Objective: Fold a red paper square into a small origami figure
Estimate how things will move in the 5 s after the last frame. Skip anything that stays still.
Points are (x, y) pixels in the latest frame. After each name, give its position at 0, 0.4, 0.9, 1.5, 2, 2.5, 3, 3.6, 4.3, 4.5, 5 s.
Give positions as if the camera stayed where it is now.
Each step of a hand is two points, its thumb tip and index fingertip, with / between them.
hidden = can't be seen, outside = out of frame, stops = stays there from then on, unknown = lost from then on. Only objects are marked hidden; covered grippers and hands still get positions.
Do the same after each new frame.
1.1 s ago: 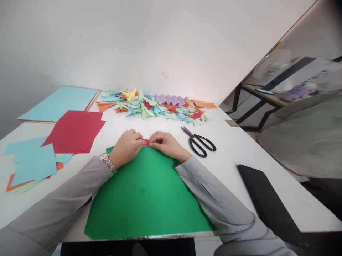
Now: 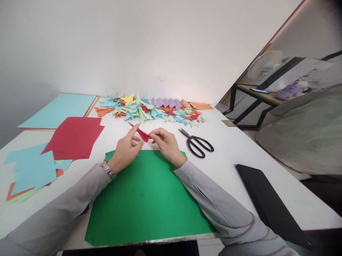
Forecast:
left hand: (143, 143)/(139, 125) (146, 139)/(146, 134) (147, 139)/(146, 134) (148, 142)/(146, 138) (147, 135)/(145, 132) (145, 132)/(146, 129) (146, 133)/(147, 131) (147, 134)/(146, 132) (146, 133)/(145, 133) stops
right hand: (149, 134)/(149, 137) (148, 136)/(148, 136) (147, 139)/(147, 136) (146, 138)/(148, 139) (146, 134)/(146, 136) (147, 132)/(145, 129) (148, 133)/(147, 130) (147, 132)/(146, 132) stops

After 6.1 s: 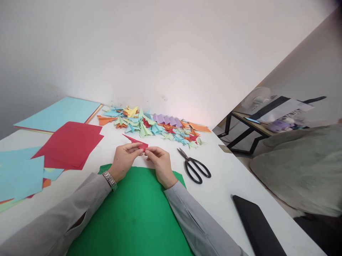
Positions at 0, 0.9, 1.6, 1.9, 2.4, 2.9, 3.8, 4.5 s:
right hand: (145, 150)/(146, 150) (146, 150)/(149, 150) (145, 151)/(150, 148) (146, 152)/(150, 148) (143, 150)/(144, 155) (145, 149)/(142, 156) (142, 150)/(143, 156) (146, 147)/(147, 154)

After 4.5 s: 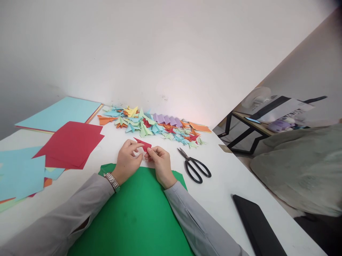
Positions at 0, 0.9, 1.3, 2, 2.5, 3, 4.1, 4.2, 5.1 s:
red folded paper airplane: (144, 145) (139, 139) (148, 145) (149, 150) (147, 149) (147, 149) (145, 150) stops
left hand: (142, 152)/(145, 145) (136, 141)/(134, 143) (144, 146)/(144, 150) (148, 155)/(150, 154) (148, 151)/(147, 154) (150, 151)/(146, 153) (147, 149)/(143, 152) (146, 148)/(143, 151) (144, 147)/(141, 148)
right hand: (147, 147)/(147, 153) (146, 148)/(148, 154) (144, 150)/(141, 144) (148, 148)/(148, 146) (147, 151)/(146, 147) stops

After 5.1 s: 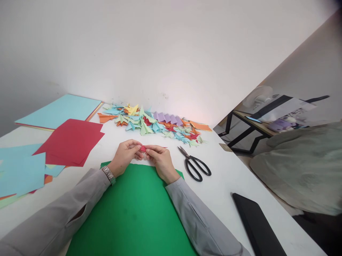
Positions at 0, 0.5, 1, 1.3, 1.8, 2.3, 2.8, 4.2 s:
left hand: (144, 145)/(141, 146) (147, 148)/(142, 146) (148, 149)/(142, 145) stops

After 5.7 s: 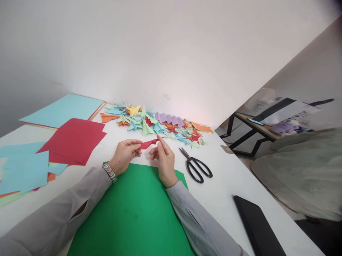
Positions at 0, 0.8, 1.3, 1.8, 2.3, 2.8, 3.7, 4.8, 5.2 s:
red folded paper airplane: (147, 144) (146, 146) (140, 143) (140, 141) (141, 141) (143, 141) (157, 147) (154, 156) (151, 160)
left hand: (144, 145)/(143, 143) (149, 151)/(146, 142) (146, 144)/(145, 142) (148, 146)/(146, 145) (146, 146)/(145, 145) (148, 148)/(146, 146) (144, 151)/(146, 143) (147, 149)/(145, 153) (148, 147)/(150, 145)
right hand: (158, 142)/(156, 135) (154, 147)/(154, 141) (149, 145)/(145, 146) (147, 147)/(146, 155) (149, 147)/(148, 150) (147, 150)/(145, 150) (151, 149)/(151, 148) (157, 161)/(149, 158) (156, 163)/(149, 164)

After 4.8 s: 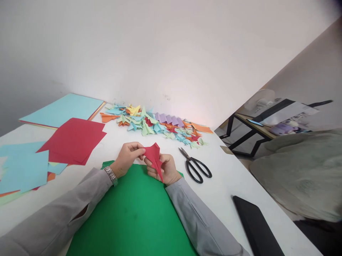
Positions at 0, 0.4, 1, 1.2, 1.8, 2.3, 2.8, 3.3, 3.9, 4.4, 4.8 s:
red folded paper airplane: (154, 156) (151, 160) (148, 161) (148, 161) (148, 162) (156, 154) (163, 151) (169, 150) (155, 153) (155, 157) (150, 157)
left hand: (147, 149)/(145, 153) (148, 148)/(149, 145) (150, 149)/(148, 156) (150, 150)/(148, 156) (148, 150)/(150, 150) (145, 144)/(147, 144) (152, 152)/(146, 150) (150, 150)/(145, 151) (148, 150)/(148, 148) (150, 149)/(153, 151) (148, 147)/(148, 149)
right hand: (157, 161)/(149, 158) (155, 163)/(148, 164) (154, 165)/(148, 166) (155, 165)/(149, 167) (154, 164)/(149, 165) (157, 159)/(157, 159) (162, 156)/(164, 157) (168, 152)/(169, 156) (150, 154)/(151, 153) (151, 157)/(152, 161) (149, 156)/(149, 164)

